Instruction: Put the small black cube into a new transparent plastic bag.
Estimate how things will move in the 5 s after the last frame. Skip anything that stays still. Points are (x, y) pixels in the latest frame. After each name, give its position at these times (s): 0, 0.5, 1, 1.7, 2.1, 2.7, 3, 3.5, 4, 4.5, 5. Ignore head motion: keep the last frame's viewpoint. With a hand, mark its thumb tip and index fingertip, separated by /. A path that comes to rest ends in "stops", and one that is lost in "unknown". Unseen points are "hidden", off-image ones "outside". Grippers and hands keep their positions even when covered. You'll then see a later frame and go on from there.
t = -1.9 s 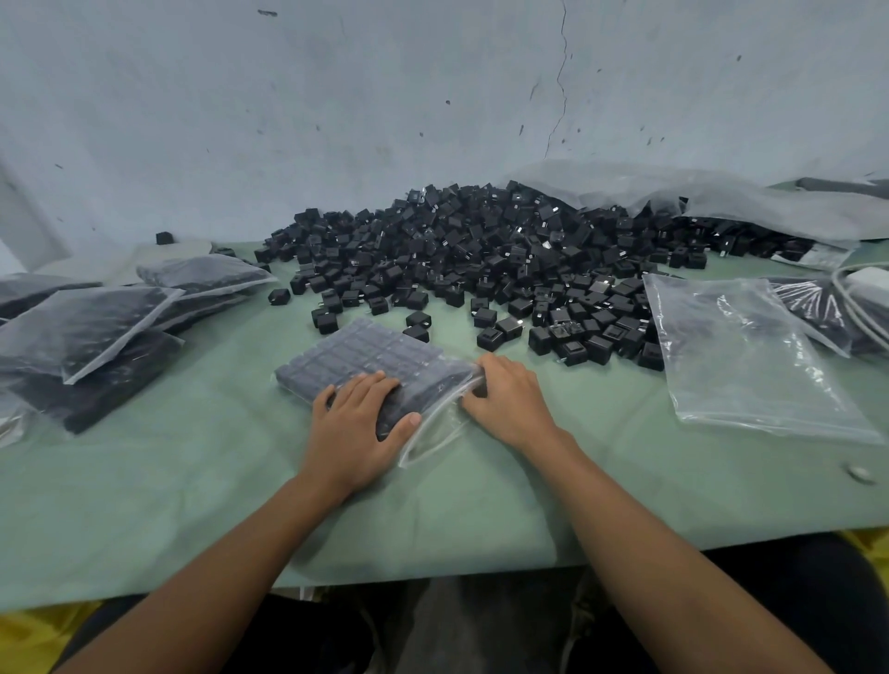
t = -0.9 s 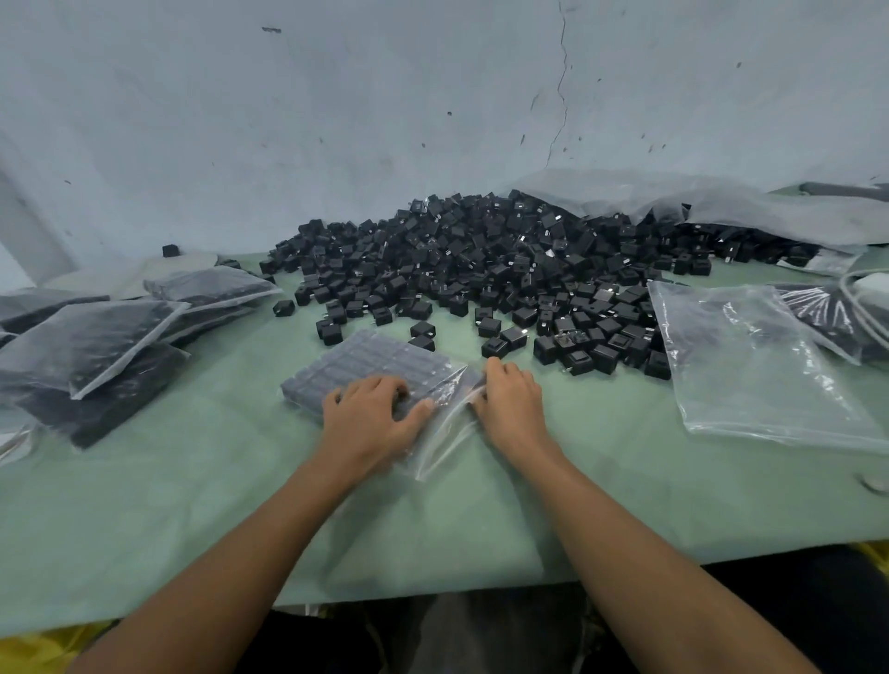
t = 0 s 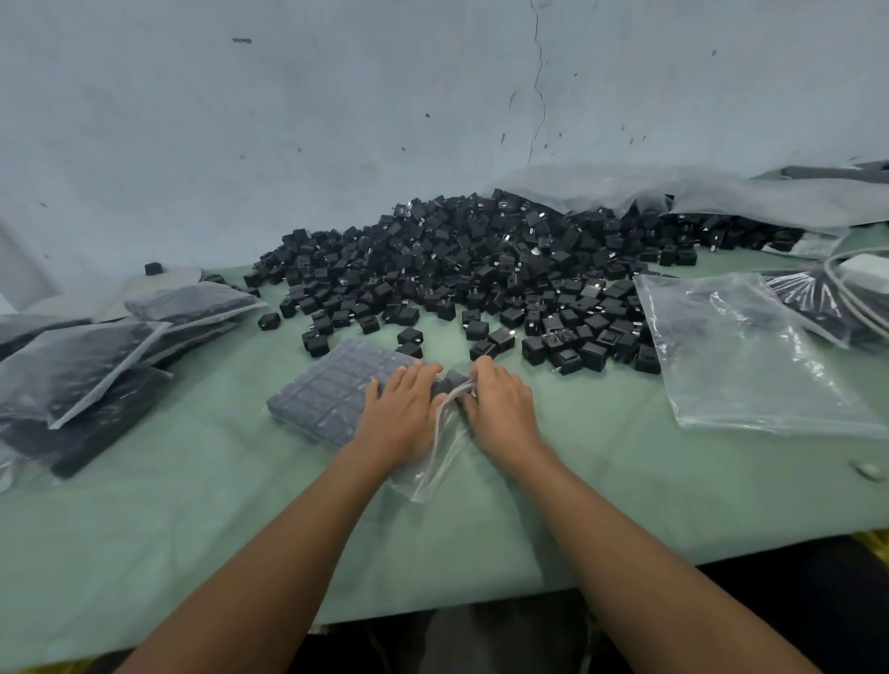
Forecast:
small black cube: (567, 361) (567, 361) (567, 361) (567, 361) (567, 361) (562, 362) (543, 380) (473, 449) (446, 445) (440, 455) (436, 455)
left hand: (440, 389)/(438, 372) (449, 394)/(435, 370) (459, 405)/(425, 364) (454, 409)/(437, 379) (455, 405)/(439, 375) (396, 364)/(402, 390) (338, 424)/(337, 416) stops
right hand: (460, 389)/(472, 383) (478, 384)/(478, 387) (467, 381)/(481, 383) (474, 379)/(485, 381) (479, 400)/(473, 383) (548, 366)/(559, 364) (526, 383)/(532, 366) (460, 459)/(436, 424) (447, 446)/(428, 443) (426, 451)/(423, 460) (413, 473)/(424, 452)

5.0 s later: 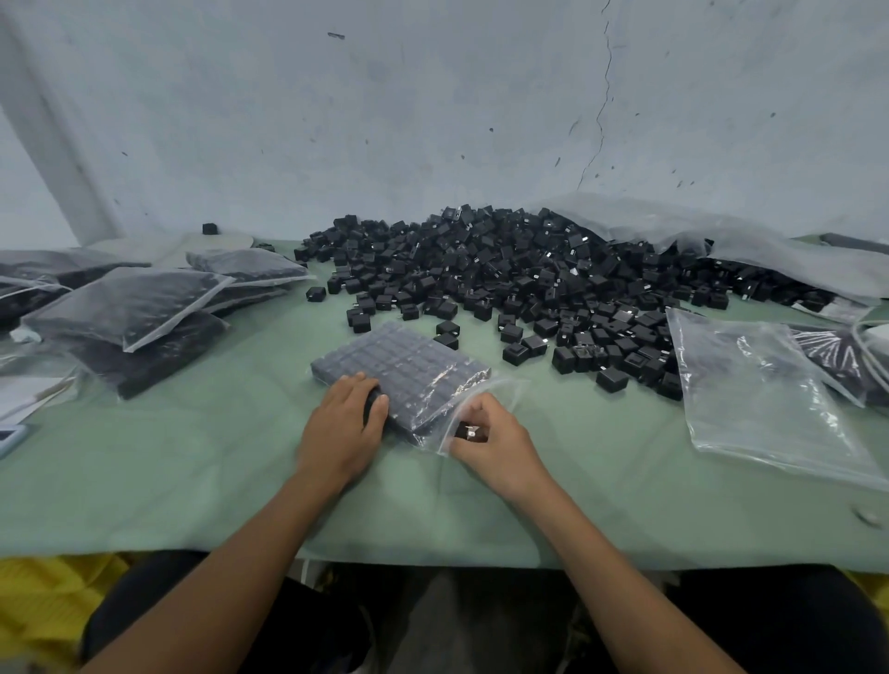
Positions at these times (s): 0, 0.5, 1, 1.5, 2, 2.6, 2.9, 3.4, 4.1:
small black cube: (471, 432) (463, 437) (454, 439) (444, 440) (440, 440) (439, 446) (438, 447) (438, 448) hidden
left hand: (380, 398)/(375, 383) (380, 397)/(375, 384) (381, 397)/(375, 386) (381, 397)/(375, 385) (407, 408)/(376, 383) (411, 413)/(380, 382) (417, 419)/(385, 379) (414, 413)/(390, 384) (420, 417)/(390, 385)
right hand: (446, 446)/(459, 428) (454, 445)/(446, 432) (447, 440)/(458, 443) (432, 443)/(433, 434) (434, 446)/(436, 431) (435, 460)/(452, 448) (432, 459)/(459, 452) (433, 455)/(457, 454) (564, 363)/(566, 346)

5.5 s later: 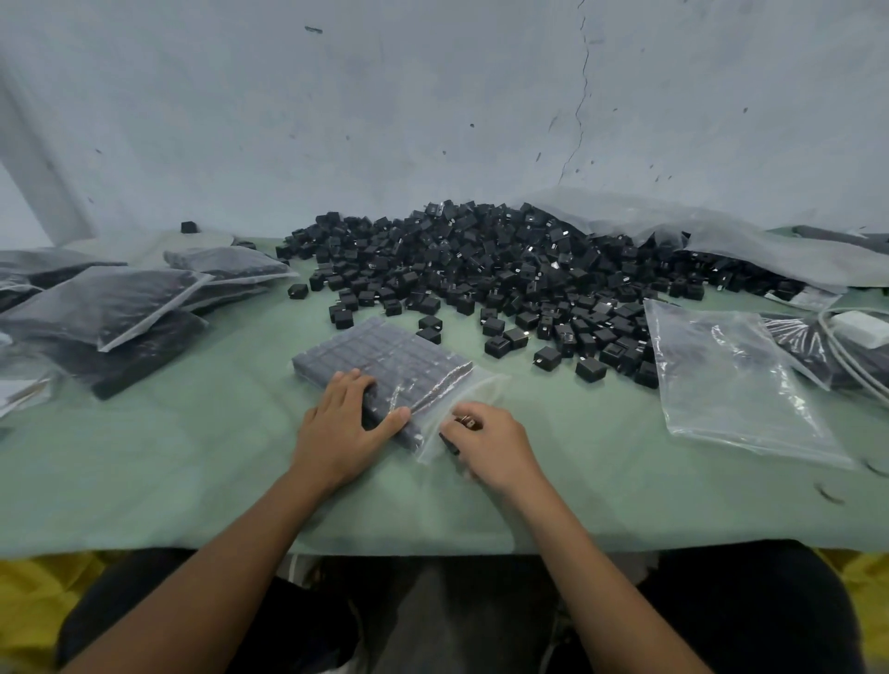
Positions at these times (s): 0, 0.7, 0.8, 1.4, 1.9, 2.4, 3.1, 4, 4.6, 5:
small black cube: (461, 431) (450, 422) (451, 427) (444, 424) (439, 424) hidden hidden hidden hidden hidden
small black cube: (547, 359) (547, 359) (547, 359) (547, 359) (547, 359) (547, 359) (547, 359) (547, 358) (541, 374) (467, 424)
left hand: (401, 409)/(372, 379) (401, 409)/(373, 380) (401, 409)/(373, 379) (402, 409)/(372, 379) (403, 410)/(373, 378) (414, 397)/(374, 373) stops
right hand: (446, 426)/(446, 425) (443, 398)/(435, 414) (444, 402)/(435, 417) (437, 408)/(428, 412) (433, 410)/(419, 417) (436, 418)/(436, 426) (436, 419)/(443, 425) (535, 370)/(537, 344) (538, 373)/(537, 373) (468, 416)/(448, 418)

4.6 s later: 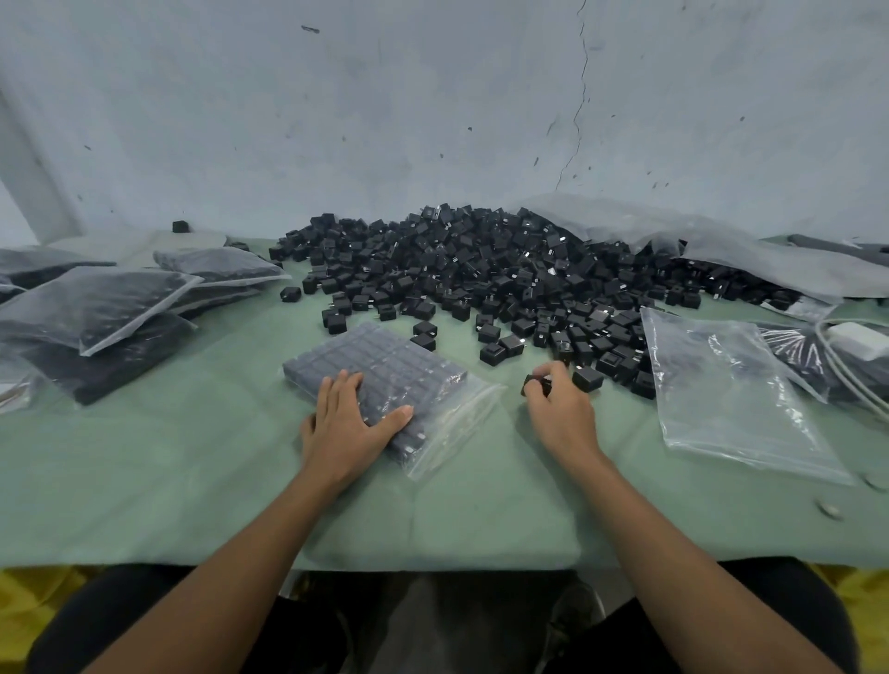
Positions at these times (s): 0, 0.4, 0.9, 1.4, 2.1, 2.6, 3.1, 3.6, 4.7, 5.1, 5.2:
small black cube: (538, 385) (461, 437) (444, 426) (438, 422) hidden hidden hidden hidden hidden hidden hidden
small black cube: (493, 353) (493, 353) (493, 353) (493, 353) (493, 353) (493, 353) (493, 353) (493, 353) (518, 370) (529, 385) (534, 397)
right hand: (534, 382)/(533, 383) (462, 426)/(441, 429) (441, 412)/(420, 418) (441, 401)/(425, 419) (433, 406)/(434, 432) (436, 406)/(447, 437) (437, 407)/(445, 438) (503, 386)/(488, 406) (503, 363)/(512, 358) (518, 385)/(524, 383) (519, 392)/(523, 392)

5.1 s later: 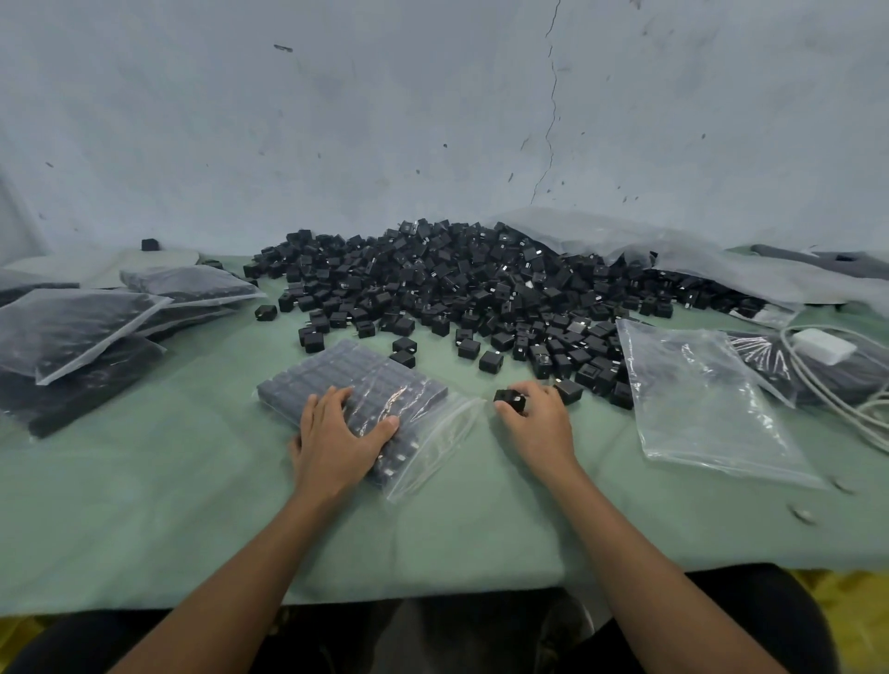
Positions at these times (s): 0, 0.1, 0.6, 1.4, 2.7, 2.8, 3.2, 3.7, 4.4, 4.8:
small black cube: (510, 400) (514, 412) (447, 441) hidden hidden hidden hidden hidden hidden hidden
small black cube: (568, 392) (568, 392) (568, 392) (568, 392) (568, 392) (568, 392) (561, 391) (511, 400) (460, 449) (462, 433)
left hand: (391, 414)/(347, 389) (391, 415)/(348, 390) (391, 415)/(347, 390) (391, 415)/(349, 391) (412, 398)/(367, 372) stops
right hand: (499, 400)/(505, 398) (500, 408)/(504, 407) (447, 436)/(431, 437) (437, 403)/(426, 440) (456, 418)/(442, 442) (482, 412)/(469, 430) (553, 398)/(558, 380) (499, 386)/(509, 393) (466, 429)/(441, 415) (454, 436)/(452, 400)

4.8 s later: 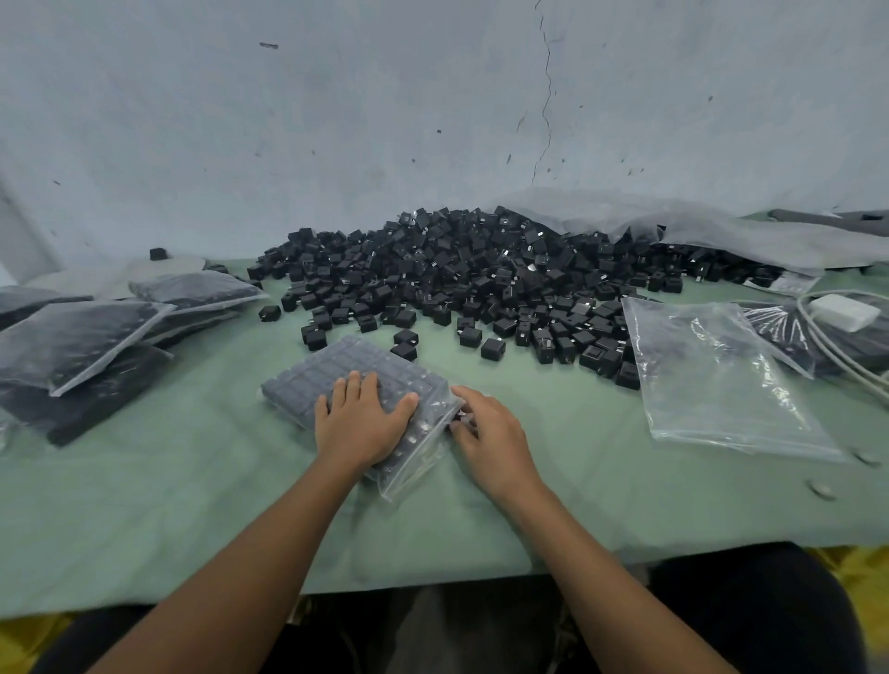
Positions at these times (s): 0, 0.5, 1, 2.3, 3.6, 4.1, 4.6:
small black cube: (493, 349) (493, 349) (493, 349) (493, 349) (488, 361) (488, 390) (461, 424)
left hand: (412, 391)/(370, 370) (411, 390)/(370, 369) (416, 393)/(381, 371) (420, 392)/(395, 366) stops
right hand: (455, 426)/(452, 390) (444, 425)/(435, 398) (441, 426)/(436, 395) (452, 427)/(443, 406) (479, 365)/(494, 354) (499, 373)/(492, 397) (457, 438)/(461, 413)

